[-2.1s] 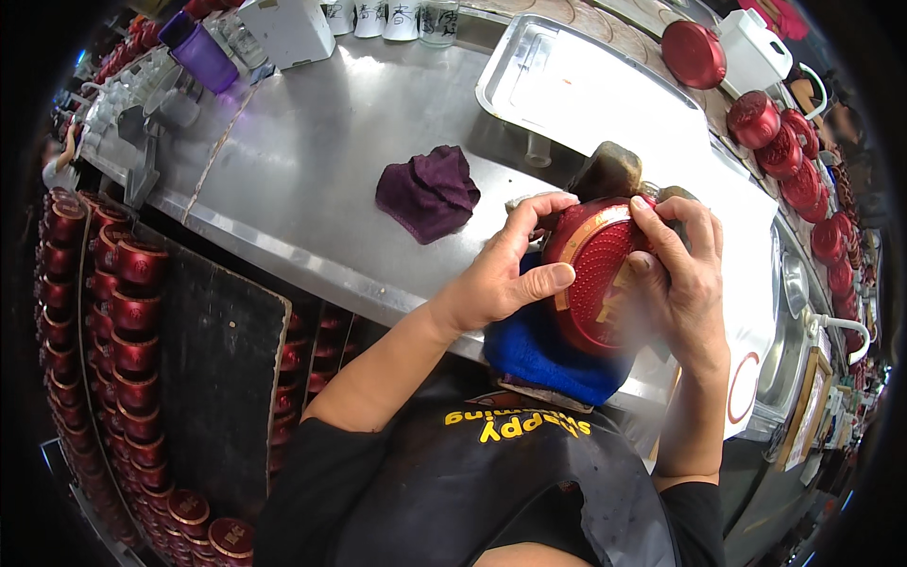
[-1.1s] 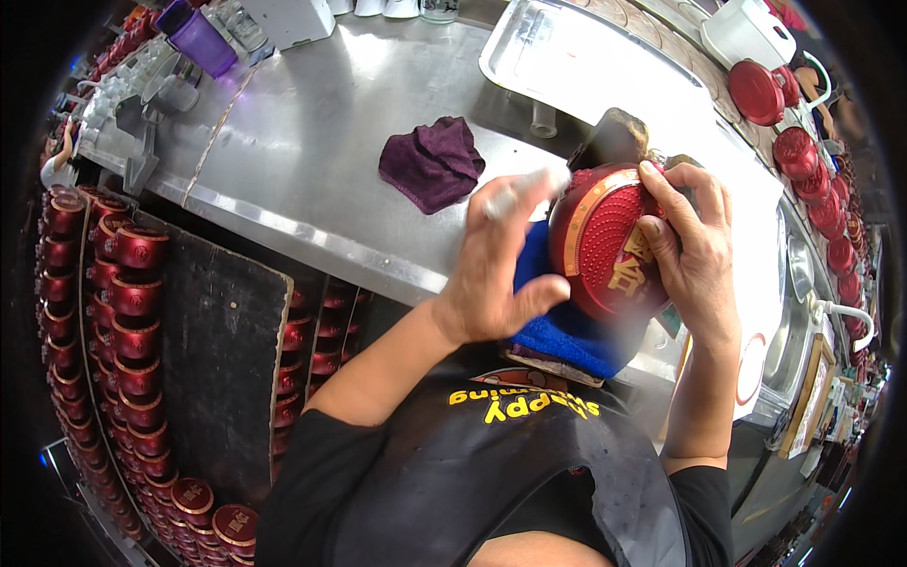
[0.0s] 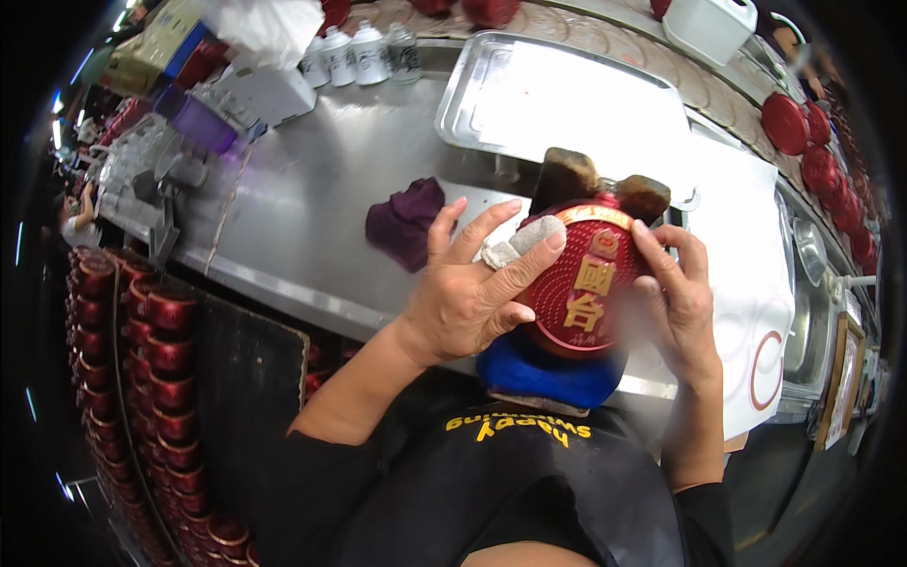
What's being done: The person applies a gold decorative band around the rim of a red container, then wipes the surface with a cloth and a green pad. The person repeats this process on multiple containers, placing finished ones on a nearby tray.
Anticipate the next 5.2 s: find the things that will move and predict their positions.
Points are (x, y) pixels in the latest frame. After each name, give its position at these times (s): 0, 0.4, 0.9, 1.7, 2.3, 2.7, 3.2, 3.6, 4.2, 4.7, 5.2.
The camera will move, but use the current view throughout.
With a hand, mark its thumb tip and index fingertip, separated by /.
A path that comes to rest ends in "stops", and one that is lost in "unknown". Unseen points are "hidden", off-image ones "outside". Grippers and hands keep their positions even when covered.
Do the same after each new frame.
gold decorative ring band: (602, 214) (599, 204) (603, 208) (650, 260) (656, 269) (652, 276) (643, 299) (596, 210) stops
left hand: (543, 323)/(553, 240) (529, 393)/(536, 324) (537, 325)/(506, 236) (634, 280)/(640, 216) (633, 280)/(642, 218) (637, 290)/(658, 233) (628, 313)/(664, 265) (595, 404)/(624, 374) (611, 339)/(622, 322) (607, 352)/(613, 336) (624, 345)/(664, 292)
right hand: (632, 278)/(635, 230) (637, 271)/(637, 223) (646, 280)/(657, 217) (669, 332)/(664, 330) (661, 313)/(662, 318) (638, 328)/(645, 328) (625, 347)/(627, 347) (666, 334)/(664, 290) (650, 345)/(656, 297) (632, 350)/(644, 318) (619, 362)/(620, 351)

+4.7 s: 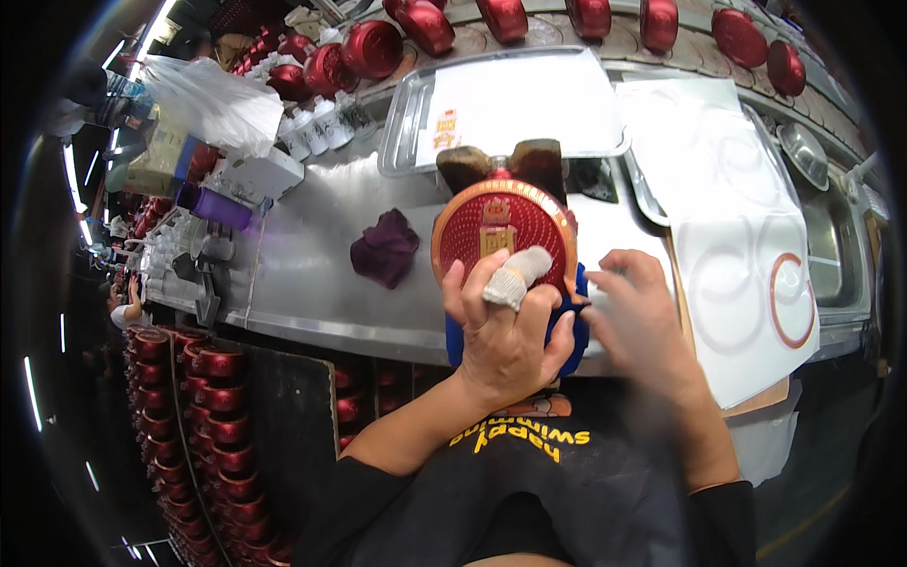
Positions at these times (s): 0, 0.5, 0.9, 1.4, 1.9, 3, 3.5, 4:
left hand: (560, 317)/(550, 297) (563, 303)/(577, 236) (571, 318)/(562, 274) (542, 318)/(542, 303) (535, 327)/(535, 319) (526, 330)/(534, 327) (495, 324)/(478, 316) (473, 329)/(462, 314)
right hand: (596, 311)/(591, 274) (578, 324)/(577, 313) (580, 328)/(566, 308) (610, 285)/(582, 241) (609, 293)/(574, 239) (606, 308)/(565, 263) (600, 335)/(558, 291) (587, 341)/(541, 305)

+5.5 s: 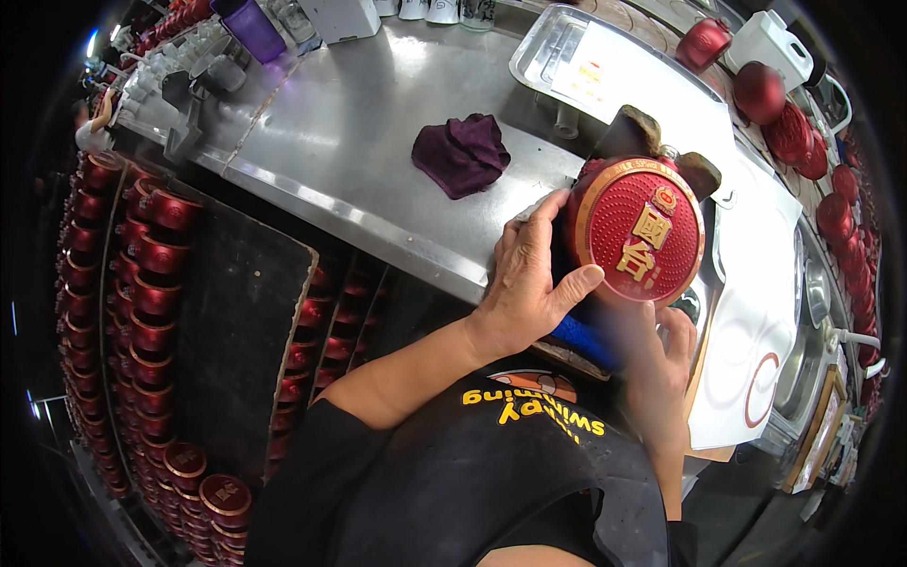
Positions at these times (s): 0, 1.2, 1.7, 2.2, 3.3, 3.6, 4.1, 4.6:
gold decorative ring band: (652, 166) (657, 167) (659, 167) (658, 167) (683, 241) (645, 155) stops
flat green pad: (686, 305) hidden hidden hidden (690, 310) (709, 326) (686, 285) (708, 227)
left hand: (601, 278)/(557, 190) (609, 289)/(560, 189) (603, 283)/(562, 188) (601, 282)/(562, 189) (686, 252)/(697, 195) (630, 373)/(660, 327) (574, 337)/(580, 254) (594, 257)/(592, 173)
right hand: (647, 355)/(640, 297) (651, 357)/(644, 297) (651, 357)/(644, 298) (652, 358)/(644, 298) (642, 359)/(655, 309) (702, 337)/(719, 323) (684, 279)/(697, 271) (705, 225)/(712, 214)

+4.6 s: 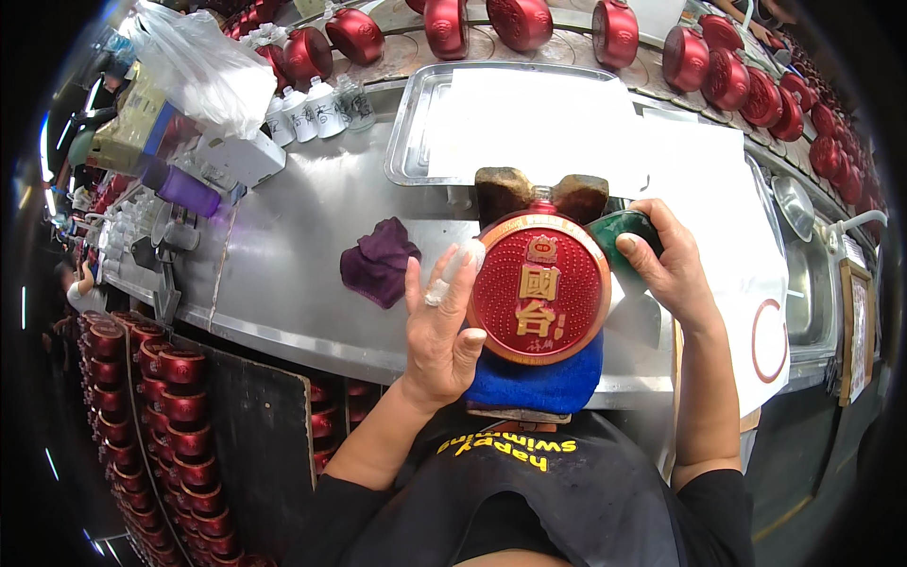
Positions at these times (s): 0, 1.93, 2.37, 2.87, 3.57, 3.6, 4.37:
purple cloth: (378, 262) (378, 262) (378, 262) (378, 262) (413, 239) (425, 244) (502, 320)
flat green pad: (622, 235) (505, 180) (648, 235) (674, 249) (674, 276) (672, 287) (663, 338)
left hand: (487, 338)/(471, 255) (498, 347)/(469, 276) (552, 389)/(526, 317) (491, 306)/(473, 262) (410, 244)/(394, 229) (423, 252)/(405, 232) (543, 385)/(564, 354)
right hand: (615, 238)/(623, 219) (498, 211)/(502, 191) (627, 241)/(621, 227) (679, 259)/(673, 235) (674, 268)/(670, 247) (673, 271)/(667, 251) (666, 328)/(671, 306)

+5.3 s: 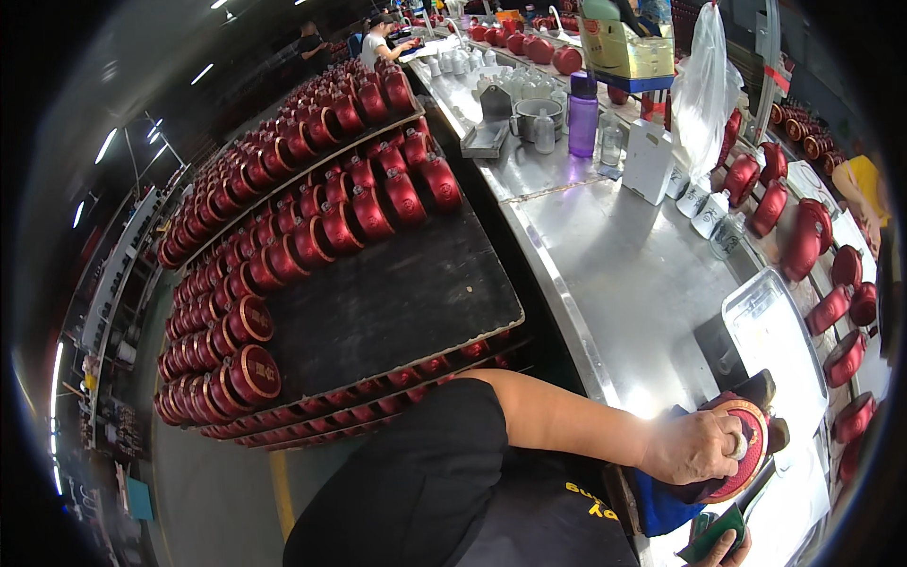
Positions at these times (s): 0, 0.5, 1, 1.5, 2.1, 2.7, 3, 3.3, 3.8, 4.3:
purple cloth: (697, 486) (712, 462) (724, 438) (679, 426) (706, 507) (720, 447) (706, 417) (691, 438) (692, 494) (676, 481)
left hand: (717, 473)/(721, 472) (747, 442)/(752, 440) (743, 426)/(757, 422) (669, 480)/(686, 473) (713, 511)/(712, 501) (743, 431)/(756, 430) (690, 454)/(709, 445) (681, 495)/(697, 490) (728, 488)/(728, 484) (701, 461)/(715, 455)

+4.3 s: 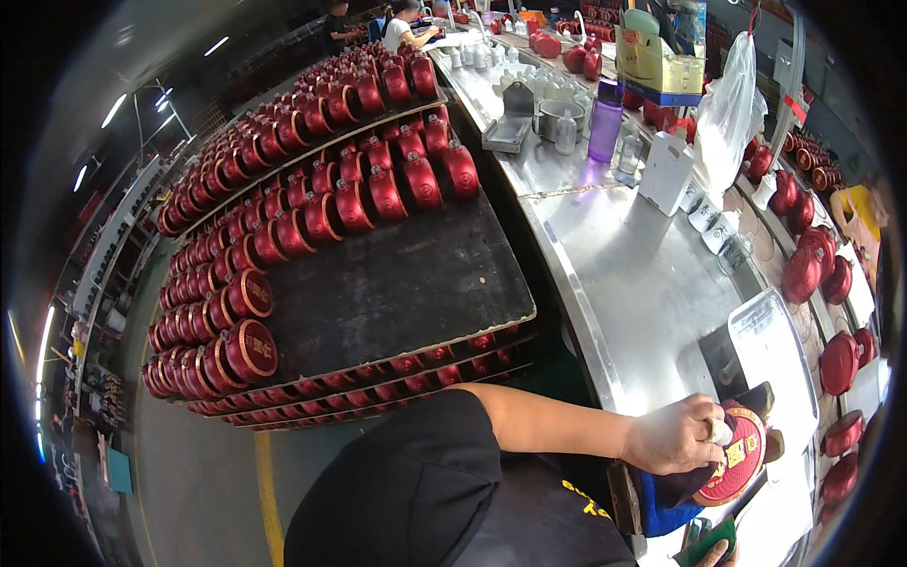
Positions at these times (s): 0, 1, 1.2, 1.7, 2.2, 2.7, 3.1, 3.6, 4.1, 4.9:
purple cloth: (680, 482) (689, 481) (690, 484) (690, 490) (697, 503) (687, 489) (692, 485) (707, 480) (714, 466) (719, 467)
flat green pad: (710, 543) (699, 523) (699, 521) (697, 518) (698, 521) (694, 523) (699, 521) (687, 523) stops
left hand: (702, 465)/(716, 459) (700, 472)/(716, 461) (698, 474)/(716, 463) (705, 477)/(721, 461) (724, 484)/(725, 479) (710, 470)/(728, 462) (690, 468)/(710, 466) (700, 470)/(722, 474) (715, 448)/(735, 451) (728, 445)/(745, 451)
right hand: (722, 543)/(726, 532) (718, 515)/(718, 503) (717, 515)/(715, 503) (715, 512)/(714, 504) (717, 516)/(713, 506) (712, 517)/(708, 511) (698, 521)/(702, 517) (696, 518)/(696, 518) stops

